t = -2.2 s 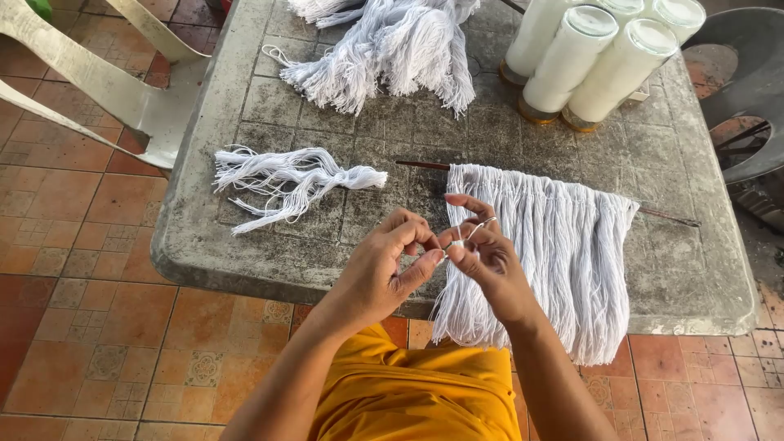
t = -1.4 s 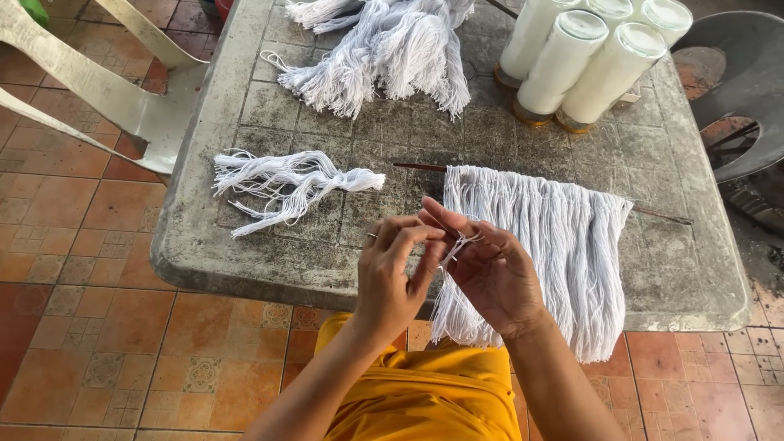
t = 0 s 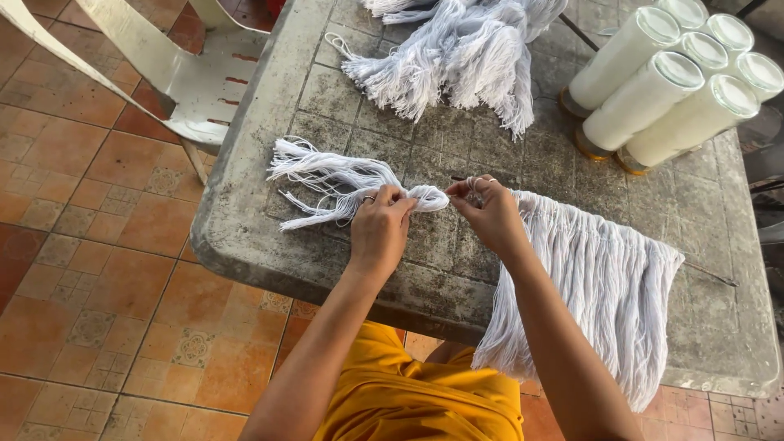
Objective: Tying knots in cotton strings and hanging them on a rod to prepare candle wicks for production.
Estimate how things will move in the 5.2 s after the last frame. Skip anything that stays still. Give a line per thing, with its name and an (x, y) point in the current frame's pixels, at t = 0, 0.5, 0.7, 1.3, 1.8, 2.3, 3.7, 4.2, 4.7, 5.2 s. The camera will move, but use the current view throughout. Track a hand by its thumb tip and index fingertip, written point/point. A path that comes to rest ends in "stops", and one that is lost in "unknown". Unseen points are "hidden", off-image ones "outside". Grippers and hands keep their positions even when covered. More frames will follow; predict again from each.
few knotted white wick strings: (480, 200) (454, 194) (456, 192) (455, 191) (497, 214) (626, 348) (598, 265) (497, 253) (477, 268) (628, 261)
left hand: (407, 216)/(415, 205) (408, 216)/(414, 207) (408, 217)/(416, 206) (409, 216)/(416, 206) (410, 216)/(414, 211) (502, 224)/(513, 214) (398, 239)/(396, 233) (418, 240)/(411, 240) (441, 267)/(432, 271) (540, 291)/(544, 298)
right hand: (452, 201)/(450, 193) (436, 205)/(434, 196) (436, 208)/(439, 200) (434, 208)/(439, 199) (478, 210)/(477, 203) (609, 362)/(637, 339) (639, 247)/(628, 258) (484, 262)/(464, 262) (459, 280)/(455, 263) (599, 246)/(627, 289)

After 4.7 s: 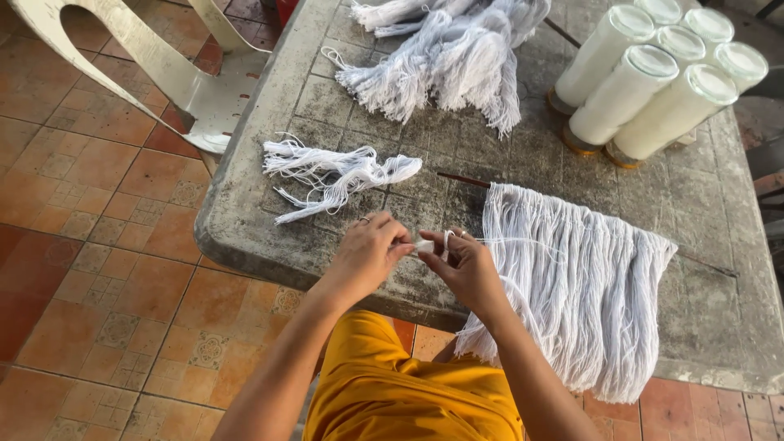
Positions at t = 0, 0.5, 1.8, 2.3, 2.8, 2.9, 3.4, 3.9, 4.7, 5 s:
few knotted white wick strings: (443, 245) (569, 225) (517, 224) (506, 262) (506, 250) (505, 249) (497, 260) (485, 259) (499, 251) (497, 252)
left hand: (409, 245)/(402, 249) (484, 254)/(491, 263) (466, 257)/(464, 257) (496, 259)/(501, 255) (499, 266)/(487, 262) (493, 258)/(483, 259) (491, 253)/(488, 252) (465, 236)/(470, 250) (488, 260)/(481, 258) (482, 245)/(485, 234)
right hand: (425, 256)/(422, 241) (546, 214)/(572, 254) (491, 235)/(492, 222) (500, 262)/(502, 258) (490, 242)/(495, 243) (488, 249)/(492, 249) (500, 253)/(495, 260) (503, 250)/(489, 265) (480, 260)/(483, 262) (501, 266)/(486, 273)

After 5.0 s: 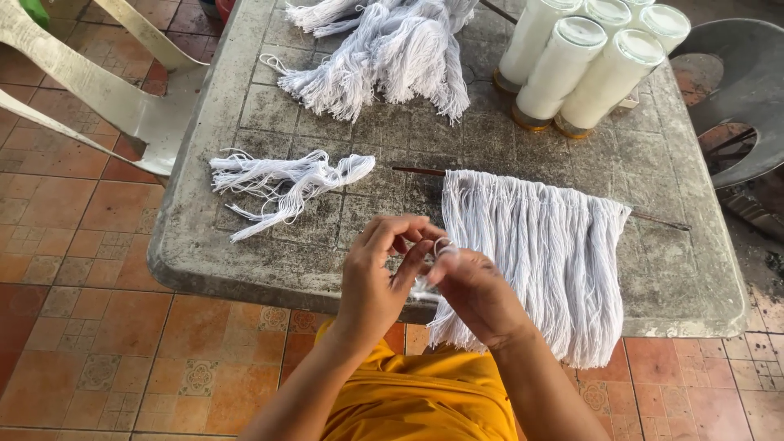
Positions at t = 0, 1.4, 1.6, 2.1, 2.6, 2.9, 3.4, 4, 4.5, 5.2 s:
small bundle of white cotton strings: (295, 180) (295, 180) (295, 180) (295, 180) (295, 180) (295, 180) (295, 180) (295, 180) (280, 181) (277, 185)
few knotted white wick strings: (437, 251) (440, 256) (437, 255) (443, 247) (446, 256) (442, 253) (441, 253) (424, 248) (429, 190) (377, 164)
left hand: (423, 245)/(424, 234) (440, 266)/(430, 261) (427, 265)/(425, 265) (423, 262)/(422, 263) (409, 256)/(410, 257) (416, 255)/(417, 257) (432, 273)/(429, 271) (401, 266)/(412, 282) (323, 203)/(319, 182) (321, 206)/(323, 195)
right hand: (441, 265)/(429, 274) (464, 235)/(422, 222) (460, 240)/(427, 221) (426, 257)/(433, 228) (428, 267)/(436, 256) (428, 265)/(438, 251) (436, 243)/(405, 228) (463, 209)/(420, 198) (427, 147)/(421, 163) (359, 180)/(358, 172)

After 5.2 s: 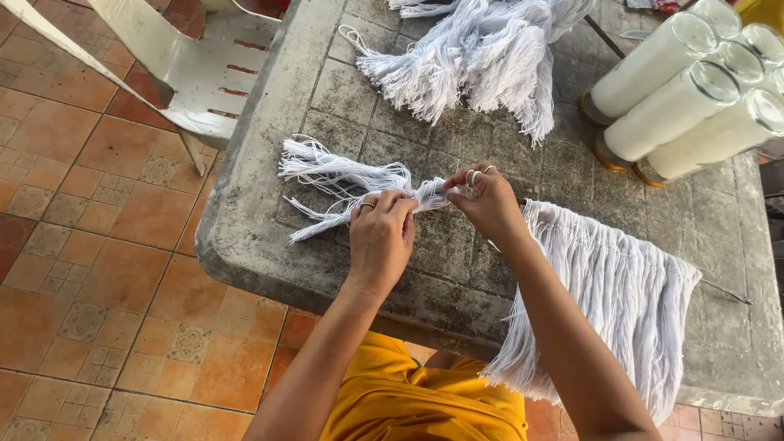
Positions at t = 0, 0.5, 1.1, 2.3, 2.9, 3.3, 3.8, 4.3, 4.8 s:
small bundle of white cotton strings: (361, 186) (385, 198) (401, 208) (388, 197) stops
few knotted white wick strings: (475, 184) (513, 207) (715, 397) (514, 281) (511, 304) (673, 304) (548, 314) (565, 313) (591, 350)
left hand: (408, 220)/(415, 208) (424, 228)/(436, 222) (479, 236)/(495, 214) (418, 262)/(411, 262) (481, 312)/(472, 310) (497, 302)/(503, 306) (522, 311)/(515, 309) (527, 343)/(531, 342) (593, 346)/(607, 350)
right hand: (450, 197)/(451, 188) (479, 224)/(481, 216) (647, 404)/(665, 398) (492, 311)/(497, 302) (482, 314)/(477, 301) (641, 281)/(657, 288) (515, 329)/(523, 317) (551, 318)/(552, 310) (576, 345)/(579, 334)

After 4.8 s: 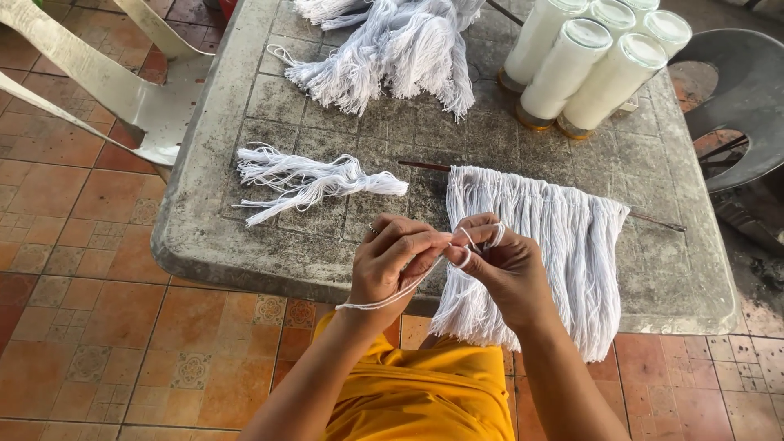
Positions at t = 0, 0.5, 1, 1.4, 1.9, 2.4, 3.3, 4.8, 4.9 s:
small bundle of white cotton strings: (318, 180) (318, 180) (318, 180) (318, 180) (318, 180) (318, 180) (318, 180) (395, 214) (397, 214)
few knotted white wick strings: (451, 249) (469, 233) (463, 236) (450, 242) (454, 239) (457, 239) (460, 238) (458, 213) (466, 215)
left hand: (443, 241)/(447, 238) (458, 246)/(448, 241) (451, 231)/(449, 233) (436, 230)/(440, 236) (435, 235)/(440, 245) (435, 241)/(429, 244) (470, 248)/(460, 230) (395, 217)/(415, 204) (407, 231)/(423, 218)
right hand: (447, 251)/(452, 244) (449, 228)/(456, 228) (461, 232)/(459, 238) (464, 230)/(455, 242) (465, 233)/(459, 236) (443, 245)/(446, 255) (493, 207)/(470, 203) (438, 232)/(437, 226) (444, 230)/(441, 227)

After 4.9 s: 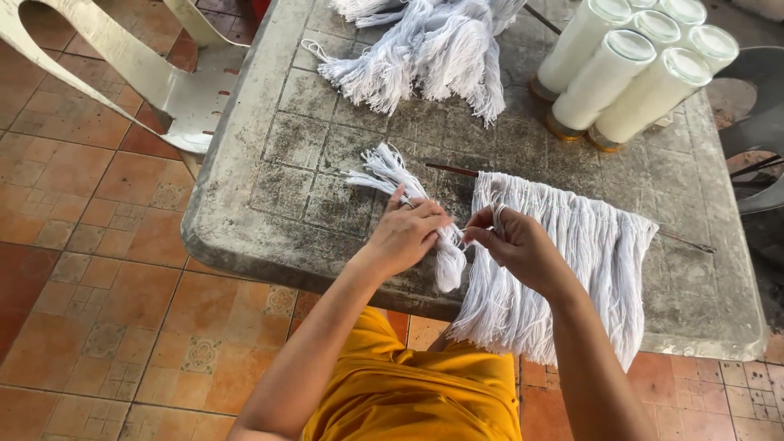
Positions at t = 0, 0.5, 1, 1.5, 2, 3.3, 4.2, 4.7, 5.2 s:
small bundle of white cotton strings: (423, 214) (401, 207) (305, 166) (356, 199) stops
few knotted white wick strings: (496, 220) (498, 222) (538, 247) (530, 253) (509, 246) (542, 230) (468, 225) (479, 237) (500, 227)
left hand: (432, 233)/(449, 221) (430, 238)/(437, 219) (300, 157)/(290, 146) (468, 247)/(486, 216) (376, 233)/(376, 228) (398, 229)/(404, 240) (453, 250)/(459, 250) (467, 230)/(473, 221) (485, 240)/(477, 234)
right hand: (473, 234)/(470, 231) (481, 220)/(480, 218) (566, 231)/(569, 235) (523, 211)/(537, 221) (538, 207)/(530, 214) (542, 202)/(551, 205) (452, 224)/(454, 222) (473, 234)/(477, 230) (483, 226)/(489, 225)

